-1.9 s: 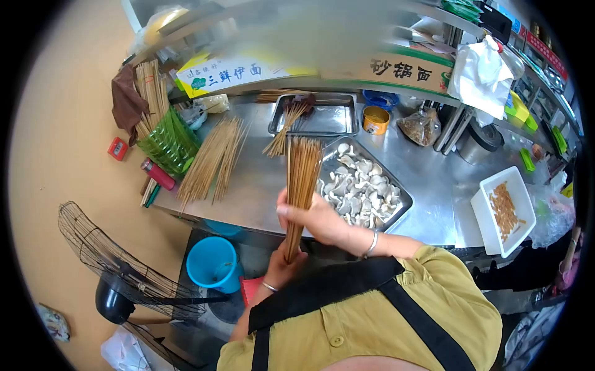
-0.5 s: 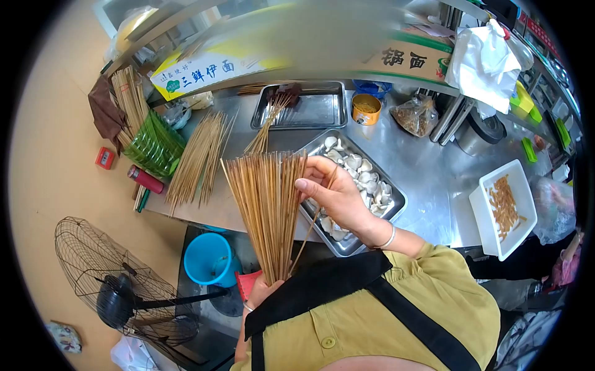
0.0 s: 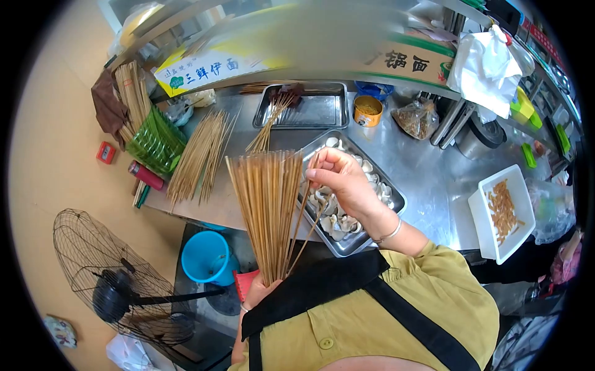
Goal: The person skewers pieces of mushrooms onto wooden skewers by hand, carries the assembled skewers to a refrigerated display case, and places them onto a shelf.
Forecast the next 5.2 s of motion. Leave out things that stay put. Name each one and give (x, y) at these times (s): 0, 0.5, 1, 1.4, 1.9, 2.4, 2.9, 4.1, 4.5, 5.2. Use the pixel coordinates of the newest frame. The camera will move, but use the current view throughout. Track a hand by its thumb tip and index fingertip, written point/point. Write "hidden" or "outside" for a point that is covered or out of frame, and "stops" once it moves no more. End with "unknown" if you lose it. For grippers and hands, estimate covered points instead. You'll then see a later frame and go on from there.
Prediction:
large bundle of wooden skewers: (269, 211) (261, 215) (275, 223) (268, 231) (233, 235) (253, 270) (236, 296) hidden outside hidden
single wooden skewer: (308, 234) (287, 246) (294, 257) (296, 250) (269, 246) (293, 260) (242, 272) hidden hidden hidden
pale wooden skewer: (237, 195) (238, 208) (229, 234) (220, 155) hidden hidden hidden hidden hidden hidden
left hand: (280, 279)/(281, 268) (273, 282)/(270, 271) (277, 289)/(274, 274) (271, 293)/(269, 281) (253, 296)/(252, 287) (238, 295)/(225, 285) (253, 334)/(234, 328) outside outside outside
right hand: (311, 172)/(313, 170) outside (229, 187)/(222, 180) (221, 42)/(221, 49) (176, 223)/(173, 209) (221, 293)/(201, 288) (188, 244)/(183, 254) outside outside outside

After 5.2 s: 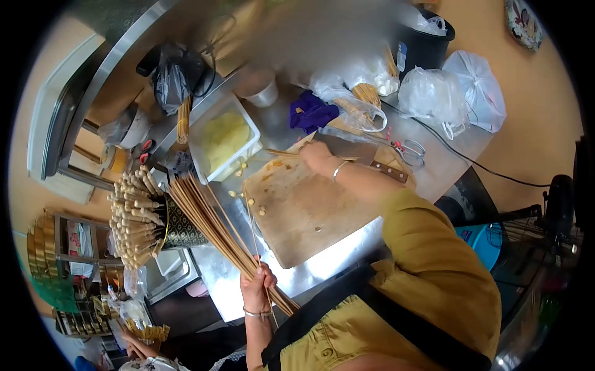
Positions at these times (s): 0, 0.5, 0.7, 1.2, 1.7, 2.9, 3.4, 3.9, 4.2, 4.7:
large bundle of wooden skewers: (224, 239) (284, 244) (426, 304) hidden hidden hidden hidden hidden hidden hidden
small bunch of wooden skewers: (311, 155) (407, 269) (453, 351) hidden hidden hidden hidden outside (503, 363) (504, 360)
left hand: (261, 268)/(258, 257) (319, 283)/(319, 269) (418, 340)/(419, 329) unknown
right hand: (309, 158)/(307, 156) (403, 295)/(402, 292) outside/(426, 369) outside unknown

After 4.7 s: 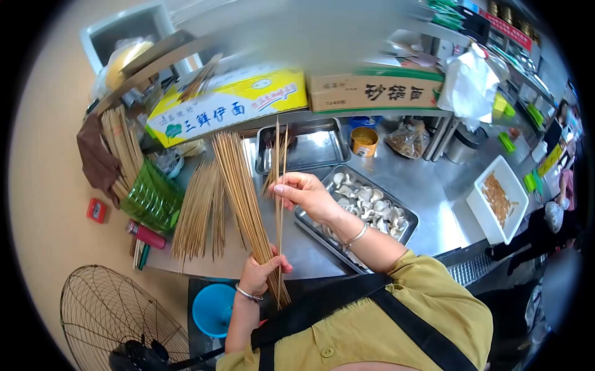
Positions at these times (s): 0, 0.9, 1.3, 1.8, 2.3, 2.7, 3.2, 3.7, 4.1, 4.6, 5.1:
large bundle of wooden skewers: (250, 218) (239, 223) (211, 263) (222, 275) (270, 213) (259, 242) (364, 258) (343, 260) (347, 235) (351, 249) (367, 258)
rubber band: hidden hidden hidden hidden hidden hidden hidden hidden (370, 220) (375, 240) (382, 247)
pair of wooden skewers: (280, 190) (310, 171) (296, 205) hidden hidden hidden hidden hidden hidden hidden hidden
left hand: (281, 256)/(276, 251) (280, 273)/(278, 265) (233, 275)/(237, 268) (229, 265)/(232, 258) (283, 227)/(278, 222) (284, 248)/(286, 246) (370, 271)/(363, 258) (358, 264)/(350, 266) (364, 227)/(355, 217) (369, 254)/(362, 252) (372, 271)/(371, 249)
right hand: (277, 187)/(274, 191) (309, 164)/(312, 166) (321, 258)/(320, 249) (262, 277)/(246, 246) (261, 237)/(263, 229) (316, 270)/(319, 261) (388, 227)/(382, 233) (366, 164)/(366, 165) (374, 222)/(373, 224) (392, 240)/(382, 240) (387, 259)/(381, 247)

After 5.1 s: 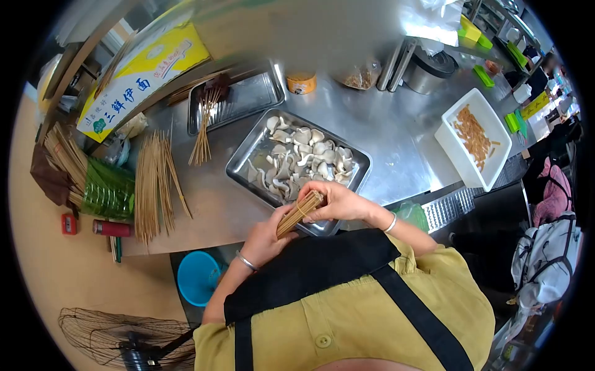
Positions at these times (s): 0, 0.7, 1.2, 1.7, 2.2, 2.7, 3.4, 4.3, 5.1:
large bundle of wooden skewers: (286, 224) (251, 232) (255, 226) (289, 212) (243, 222) (366, 173) (388, 187) (394, 179) (370, 176)
steel tray of oyster mushrooms: (299, 167) (299, 167) (299, 167) (299, 167) (299, 167) (297, 171) (290, 180) (281, 171) (281, 171)
rubber band: (301, 210) (295, 202) (295, 199) (294, 207) hidden hidden hidden hidden hidden
left hand: (298, 236)/(293, 211) (267, 225)/(277, 194) (270, 218)/(284, 188) (294, 219)/(291, 189) (295, 223)/(313, 211) (266, 197)/(250, 191) (242, 185)/(227, 167) (324, 159)/(321, 152) (265, 190)/(258, 185)
right hand: (308, 225)/(300, 209) (319, 187)/(300, 191) (332, 168)/(315, 167) (341, 155)/(316, 163) (308, 206)/(305, 172) (348, 156)/(350, 163) (380, 193)/(378, 190) (387, 187)/(387, 184) (356, 171)/(358, 174)

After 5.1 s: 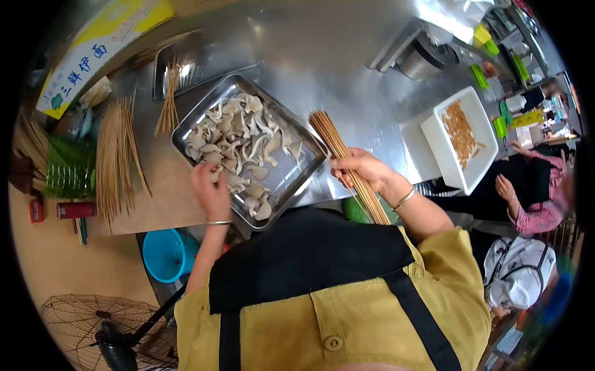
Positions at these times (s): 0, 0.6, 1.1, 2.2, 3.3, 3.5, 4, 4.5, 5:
large bundle of wooden skewers: (350, 169) (356, 175) (341, 176) (325, 183) (328, 178) (331, 179) (348, 175) (351, 174) (350, 167)
wooden skewer for mushroom: hidden hidden (317, 174) (293, 182) (309, 184) (311, 180) (323, 176) (329, 178) (328, 171)
oyster mushroom piece: hidden (293, 154) (282, 159) (267, 147) (300, 176) (301, 171) (310, 156) (317, 162) (313, 149)
oyster mushroom piece: hidden hidden hidden hidden hidden hidden (275, 144) (288, 146) (282, 146)
left hand: (226, 172)/(219, 167) (295, 154)/(283, 147) (276, 153)/(280, 153) (260, 152)/(260, 142) (288, 162)/(288, 158) (297, 160)/(295, 158) (285, 145)/(282, 153) (280, 132)/(283, 138) (277, 141)/(273, 146)
right hand: (335, 161)/(336, 164) (346, 186)/(346, 180) (331, 189)/(332, 182) (317, 208)/(319, 195) (318, 198)/(321, 184) (318, 191)/(321, 181) (345, 190)/(340, 180) (344, 192)/(337, 174) (345, 178)/(339, 168)

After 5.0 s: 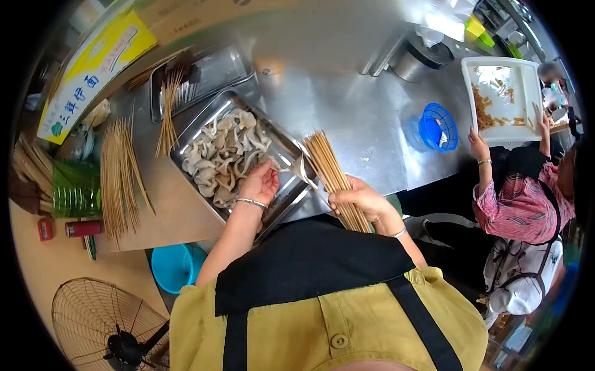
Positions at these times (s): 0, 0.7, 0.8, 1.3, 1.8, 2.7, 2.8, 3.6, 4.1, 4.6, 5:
large bundle of wooden skewers: (337, 185) (296, 196) (293, 197) (281, 203) (298, 202) (327, 199) (333, 199) (346, 203) (338, 201) (308, 201) (302, 200)
wooden skewer for mushroom: (316, 190) (274, 201) (271, 203) (263, 210) (280, 207) (309, 200) (314, 198) (325, 196) (322, 201) (291, 202) (283, 202)
wooden skewer for mushroom: hidden hidden hidden (252, 205) (271, 204) (306, 203) (312, 202) (323, 199) (319, 207) (288, 209) (280, 209)
oyster mushroom piece: (300, 170) (261, 186) (258, 188) (250, 198) (267, 192) (296, 180) (303, 178) (315, 180) (311, 181) (279, 190) (269, 191)
oyster mushroom piece: (273, 164) (235, 173) (231, 173) (223, 179) (233, 183) (289, 182) (297, 180) (311, 184) (306, 186) (273, 195) (266, 195)
oyster mushroom piece: hidden hidden hidden hidden hidden (267, 167) (267, 167) (272, 159) (272, 155) (250, 176) (241, 179)
left hand: (269, 160)/(265, 164) (232, 172)/(232, 172) (225, 171)/(225, 172) (215, 175)/(214, 170) (224, 181)/(224, 176) (251, 165)/(253, 163) (261, 167)/(264, 158) (265, 176)/(275, 170) (273, 157)/(271, 153) (236, 171)/(241, 161) (231, 175)/(232, 164)
right hand: (332, 198)/(327, 187) (291, 219)/(285, 195) (289, 222)/(283, 198) (279, 231)/(273, 204) unknown

